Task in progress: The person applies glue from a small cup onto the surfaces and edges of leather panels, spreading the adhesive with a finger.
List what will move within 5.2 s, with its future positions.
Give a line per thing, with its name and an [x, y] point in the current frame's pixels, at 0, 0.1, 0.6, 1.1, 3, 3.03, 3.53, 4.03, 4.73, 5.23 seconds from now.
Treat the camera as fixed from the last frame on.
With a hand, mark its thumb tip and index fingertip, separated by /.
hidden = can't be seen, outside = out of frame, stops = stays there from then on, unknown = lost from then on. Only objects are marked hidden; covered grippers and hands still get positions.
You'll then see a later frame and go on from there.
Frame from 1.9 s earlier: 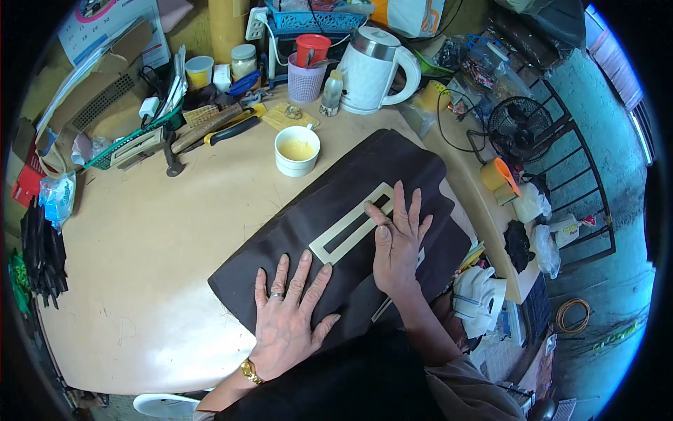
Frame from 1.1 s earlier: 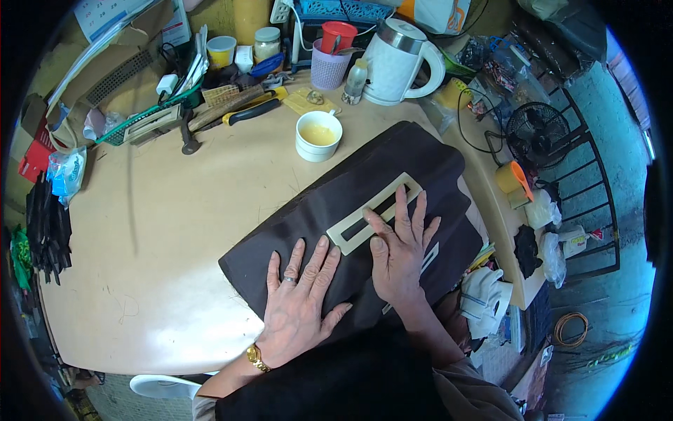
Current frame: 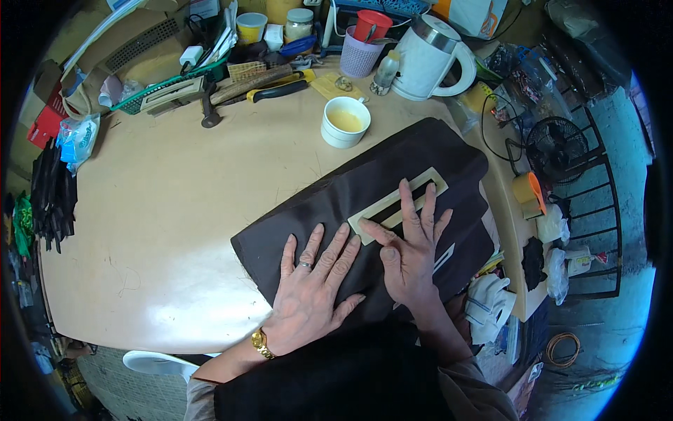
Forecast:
right hand: [380, 242]/[364, 223] [379, 243]/[363, 224] [376, 246]/[364, 229] [412, 225]/[407, 211] [351, 261]/[373, 212] [353, 260]/[375, 211] [364, 240]/[393, 202] [392, 213]/[424, 184] [380, 243]/[409, 208] [378, 232]/[399, 198]

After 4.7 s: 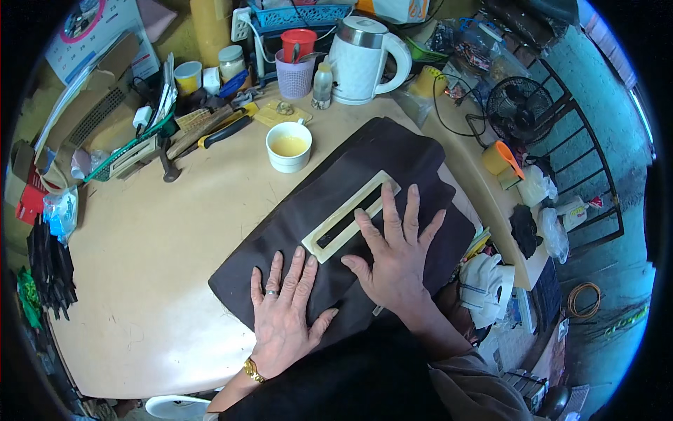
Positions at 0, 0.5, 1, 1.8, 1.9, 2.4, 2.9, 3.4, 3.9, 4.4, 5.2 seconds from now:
right hand: [341, 256]/[363, 216] [335, 247]/[349, 208] [332, 260]/[339, 229] [321, 274]/[324, 239] [322, 273]/[325, 236] [356, 252]/[349, 218] [385, 214]/[382, 182] [387, 252]/[372, 219] [329, 279]/[330, 229] [502, 225]/[434, 213] [462, 240]/[470, 219]

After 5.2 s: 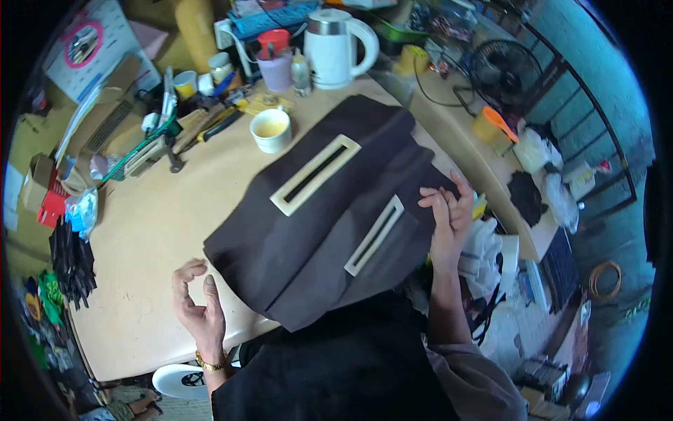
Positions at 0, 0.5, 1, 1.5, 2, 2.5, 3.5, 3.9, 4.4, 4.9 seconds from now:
dark brown panel with beige slotted frame: [316, 176] [316, 176] [316, 176] [316, 176] [316, 176] [316, 176] [317, 176] [318, 177] [332, 170] [365, 221]
dark brown panel with beige slotted frame: [374, 236] [383, 236] [371, 225] [361, 224] [383, 234] [368, 248] stops
left hand: [212, 277]/[205, 270] [337, 287]/[333, 234] [331, 269]/[329, 243] [334, 281]/[332, 224] [371, 326]/[402, 292] [231, 215]/[217, 193] [246, 216]/[230, 210] [246, 221]/[230, 218] [230, 204]/[259, 202] [317, 302]/[309, 211]
right hand: [438, 197]/[445, 176] [427, 209]/[449, 183] [437, 238]/[467, 209] [431, 250]/[462, 215] [461, 253]/[453, 212] [394, 143]/[418, 103] [257, 149]/[236, 127] [235, 170]/[212, 155] [351, 127]/[307, 92] [442, 181]/[417, 147]

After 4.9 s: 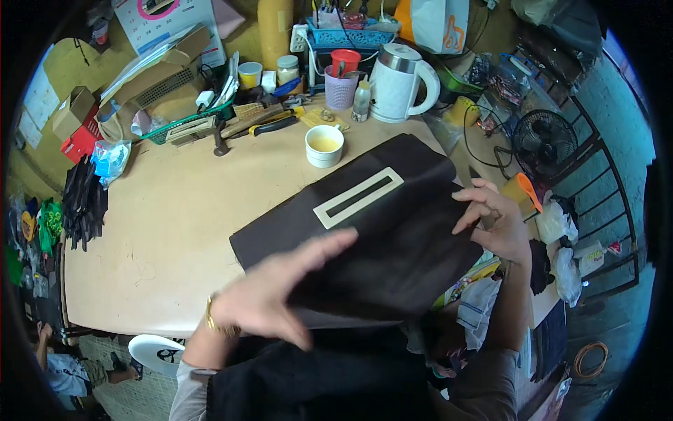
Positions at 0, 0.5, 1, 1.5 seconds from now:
dark brown panel with beige slotted frame: [387, 253] [384, 243] [390, 268] [380, 262]
left hand: [337, 316]/[348, 231] [305, 292]/[309, 286] [298, 333]/[297, 330] [273, 310]/[271, 335]
right hand: [467, 231]/[454, 196] [451, 210]/[445, 178] [449, 199]/[460, 177] [441, 191]/[464, 174]

